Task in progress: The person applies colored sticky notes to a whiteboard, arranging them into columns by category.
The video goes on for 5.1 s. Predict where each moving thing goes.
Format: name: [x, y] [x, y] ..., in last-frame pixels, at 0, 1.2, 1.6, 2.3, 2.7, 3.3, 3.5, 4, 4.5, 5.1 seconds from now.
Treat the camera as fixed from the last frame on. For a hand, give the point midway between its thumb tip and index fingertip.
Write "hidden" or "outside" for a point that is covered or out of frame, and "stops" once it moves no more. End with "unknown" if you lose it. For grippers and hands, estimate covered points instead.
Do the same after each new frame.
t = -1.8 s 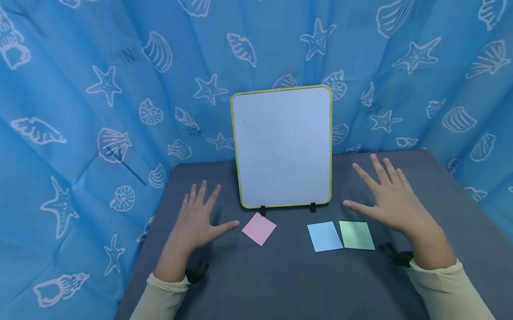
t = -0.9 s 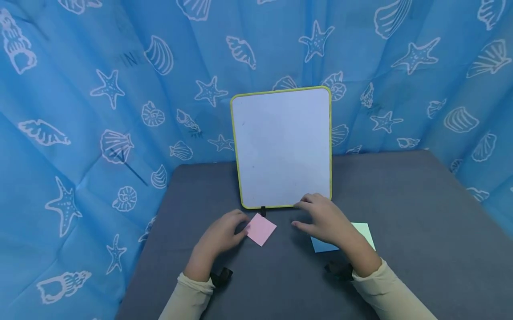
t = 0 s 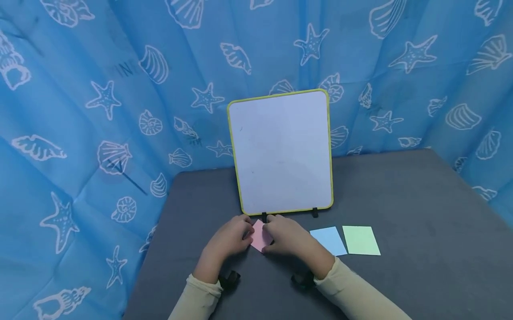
pink sticky note pad: [259, 236] [266, 241] [264, 241] [264, 239] [263, 236] [265, 243] [264, 247] [266, 248] [267, 248] [271, 252]
left hand: [258, 238] [264, 246] [265, 248] [264, 244] [263, 240] [265, 247] [265, 248] [264, 248] [266, 253] [266, 245]

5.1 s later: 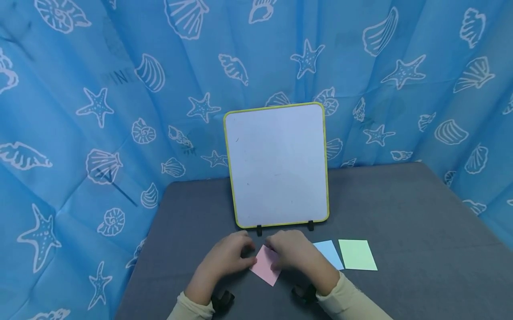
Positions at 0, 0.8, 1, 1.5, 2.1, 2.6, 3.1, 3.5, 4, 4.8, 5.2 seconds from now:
left hand: [261, 258] [263, 265] [264, 262] [268, 260] [270, 266] [269, 265] [268, 255] [268, 257] [266, 263] stops

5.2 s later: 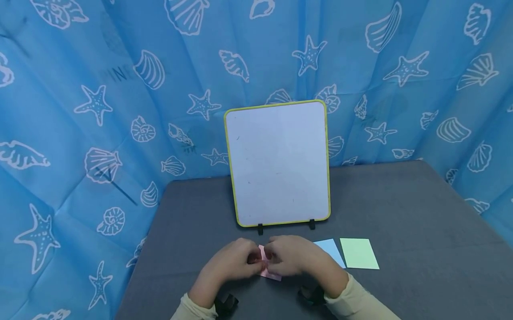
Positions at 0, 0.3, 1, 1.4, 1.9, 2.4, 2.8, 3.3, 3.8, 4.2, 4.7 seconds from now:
pink sticky note pad: [269, 272] [269, 269] [274, 268] [274, 268] [274, 266] [273, 265] [273, 261] stops
pink sticky note: [264, 255] [265, 255] [271, 251] [270, 251] [271, 246] [271, 241] [270, 232] [271, 169] [247, 134] [244, 133] [242, 140]
right hand: [275, 265] [277, 264] [283, 255] [283, 254] [284, 244] [282, 237] [284, 227] [286, 177] [264, 139] [258, 137] [250, 143]

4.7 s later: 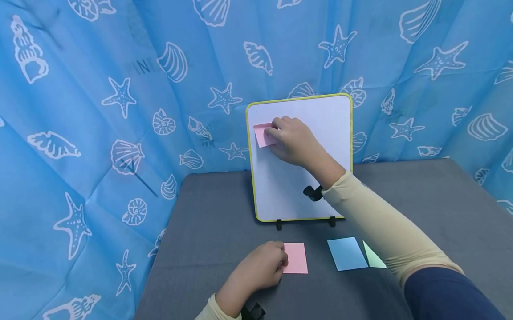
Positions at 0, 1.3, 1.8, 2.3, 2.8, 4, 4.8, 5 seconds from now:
left hand: [288, 268] [290, 263] [265, 172] [264, 144] [266, 146] [270, 155] [292, 250] [292, 262]
right hand: [273, 138] [268, 140] [272, 139] [273, 137] [270, 137] [289, 146] [302, 246] [303, 258]

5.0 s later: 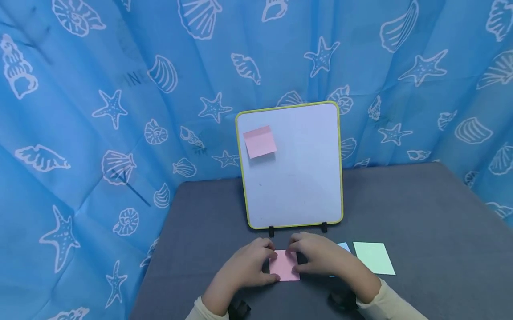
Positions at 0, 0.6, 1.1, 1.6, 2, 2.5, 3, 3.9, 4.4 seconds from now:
pink sticky note: hidden hidden [283, 261] [282, 259] [281, 258] [282, 256] [283, 255] [285, 252] [286, 248]
left hand: [283, 269] [284, 271] [282, 264] [281, 262] [282, 263] [284, 286] [282, 282] [283, 277] [285, 276]
right hand: [293, 264] [294, 271] [292, 264] [291, 263] [293, 260] [295, 258] [295, 257] [296, 254] [301, 248]

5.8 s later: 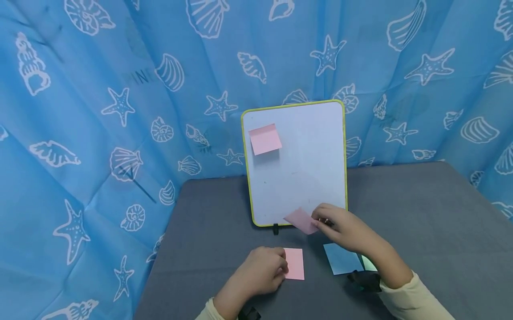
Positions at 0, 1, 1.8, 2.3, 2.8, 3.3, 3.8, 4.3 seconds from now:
pink sticky note: [302, 221] [315, 194] [297, 132] [290, 122] [291, 126] [292, 130] [291, 132] [291, 135]
left hand: [290, 274] [291, 275] [293, 276] [294, 272] [288, 220] [276, 159] [284, 138] [286, 136]
right hand: [317, 226] [333, 196] [313, 133] [305, 125] [305, 133] [303, 140] [302, 144] [303, 144]

